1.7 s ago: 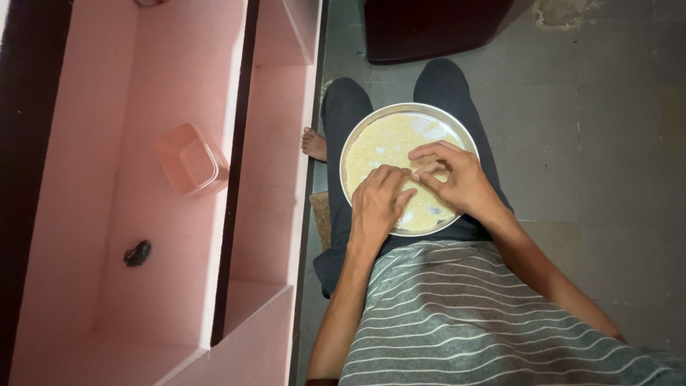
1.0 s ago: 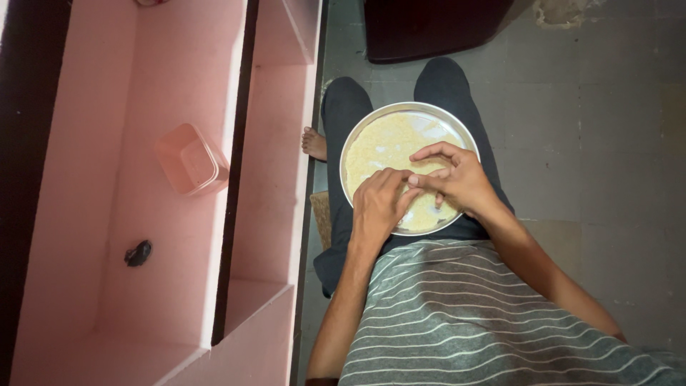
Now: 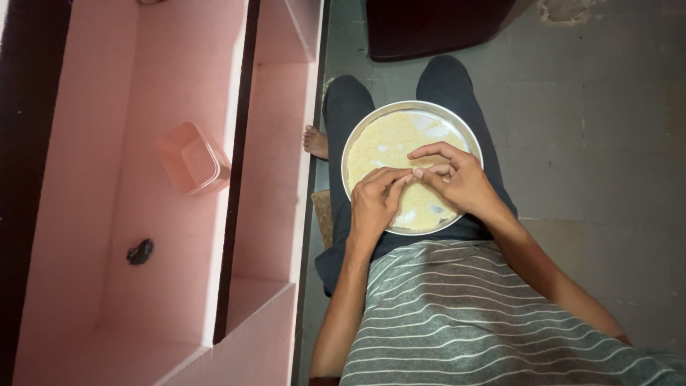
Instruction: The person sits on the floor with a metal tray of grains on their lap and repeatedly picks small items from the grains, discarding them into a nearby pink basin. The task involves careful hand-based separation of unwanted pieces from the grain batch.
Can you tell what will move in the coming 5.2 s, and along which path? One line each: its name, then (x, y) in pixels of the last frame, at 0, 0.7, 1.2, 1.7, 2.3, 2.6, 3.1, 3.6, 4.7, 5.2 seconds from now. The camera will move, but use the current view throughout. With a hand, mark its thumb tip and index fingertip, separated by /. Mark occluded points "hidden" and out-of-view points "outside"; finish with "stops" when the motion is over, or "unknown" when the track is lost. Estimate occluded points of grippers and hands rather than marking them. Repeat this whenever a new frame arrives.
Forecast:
left hand: (408, 177)/(409, 171) (408, 201)/(392, 172) (403, 198)/(401, 184) (402, 191)/(402, 178) (415, 191)/(413, 183) (412, 184)/(410, 180) (404, 181)/(399, 178) (411, 191)/(408, 174) (388, 175)/(389, 173) (199, 158)/(195, 161)
right hand: (418, 174)/(414, 157) (417, 200)/(415, 171) (416, 199)/(410, 180) (417, 186)/(418, 180) (417, 189)/(415, 186) (419, 182)/(414, 178) (416, 188)/(419, 180) (419, 183)/(417, 175) (419, 179)/(421, 167) (421, 175)/(422, 169)

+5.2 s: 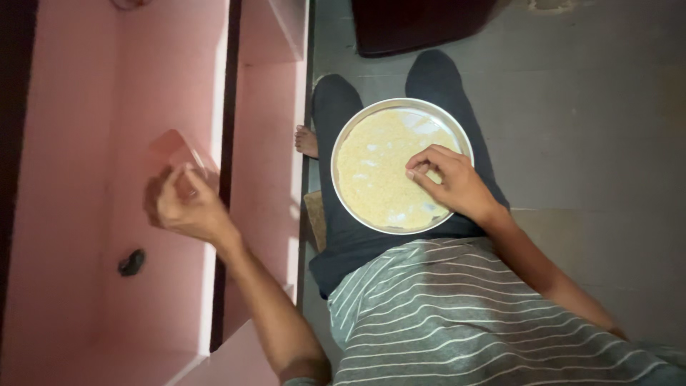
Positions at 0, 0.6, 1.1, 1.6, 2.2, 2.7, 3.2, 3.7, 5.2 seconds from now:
left hand: (184, 165)/(179, 168) (179, 163)/(175, 160) (383, 214)/(375, 165) (394, 206)/(387, 169) (393, 185)/(390, 182) (395, 186)/(394, 180) (400, 197)/(393, 171) (387, 227)/(376, 162) (389, 218)/(372, 169)
right hand: (409, 175)/(410, 169) (419, 171)/(418, 162) (425, 211)/(415, 156) (412, 208)/(397, 167) (410, 180)/(410, 170) (409, 181)/(410, 173) (415, 176)/(405, 168) (425, 219)/(409, 160) (442, 211)/(423, 157)

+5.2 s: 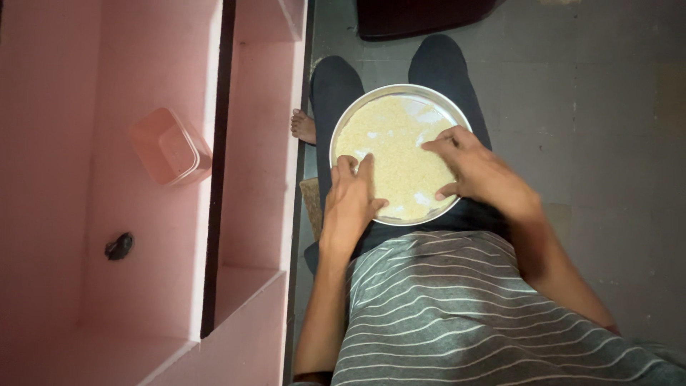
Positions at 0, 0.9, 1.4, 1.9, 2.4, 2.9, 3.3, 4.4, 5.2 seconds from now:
left hand: (384, 205)/(368, 155) (390, 168)/(388, 161) (389, 167)/(387, 164) (401, 178)/(393, 165) (402, 174)/(398, 167) (397, 173)/(398, 162) (394, 171)/(386, 166) (210, 152)/(202, 147) (393, 223)/(371, 150)
right hand: (438, 199)/(421, 144) (411, 164)/(405, 152) (409, 167)/(410, 152) (408, 163)/(401, 141) (406, 167)/(397, 139) (408, 169)/(397, 139) (411, 166)/(400, 143) (413, 175)/(410, 154) (419, 219)/(400, 146)

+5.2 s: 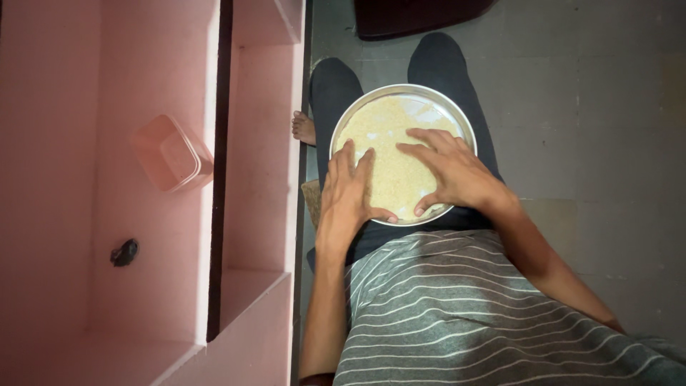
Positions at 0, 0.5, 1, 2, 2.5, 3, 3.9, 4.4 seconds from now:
left hand: (393, 223)/(369, 149) (402, 201)/(386, 152) (392, 181)/(389, 164) (396, 179)/(388, 171) (405, 178)/(394, 166) (396, 172)/(395, 166) (292, 145)/(291, 140) (152, 162)/(138, 158)
right hand: (418, 219)/(399, 145) (412, 209)/(398, 143) (415, 173)/(401, 157) (407, 172)/(409, 165) (402, 175)/(401, 168) (404, 173)/(405, 169) (411, 169)/(412, 161) (413, 165)/(413, 156)

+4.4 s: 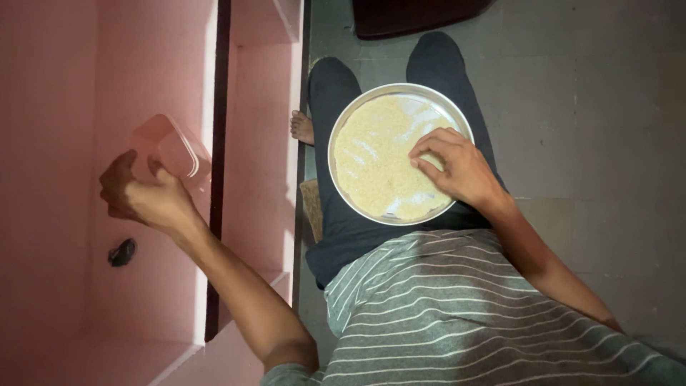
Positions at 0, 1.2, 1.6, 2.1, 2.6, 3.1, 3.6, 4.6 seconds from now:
left hand: (150, 161)/(137, 157) (404, 190)/(398, 157) (395, 172)/(392, 164) (395, 173)/(390, 162) (400, 174)/(396, 161) (406, 172)/(400, 163) (405, 173)/(398, 167) (390, 165)/(385, 162)
right hand: (413, 164)/(414, 155) (410, 181)/(400, 158) (409, 173)/(407, 160) (412, 168)/(409, 161) (405, 166)/(410, 156) (407, 167)/(406, 157) (411, 172)/(404, 164) (408, 165)/(416, 163)

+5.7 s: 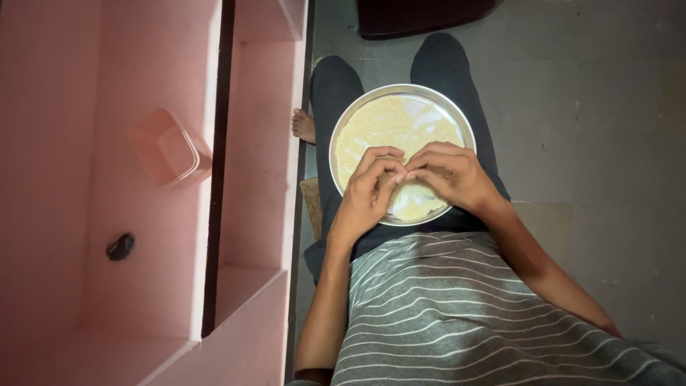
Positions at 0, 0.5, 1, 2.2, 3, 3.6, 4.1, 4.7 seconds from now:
left hand: (399, 177)/(401, 171) (386, 161)/(387, 159) (243, 131)/(238, 136) (339, 176)/(328, 162) (398, 201)/(376, 151) (391, 181)/(392, 169) (374, 187)/(371, 162) (388, 185)/(374, 139)
right hand: (411, 179)/(409, 168) (410, 171)/(408, 163) (409, 171)/(410, 165) (413, 194)/(414, 153) (410, 198)/(402, 148) (420, 166)/(414, 154) (429, 172)/(428, 148) (413, 169)/(417, 119)

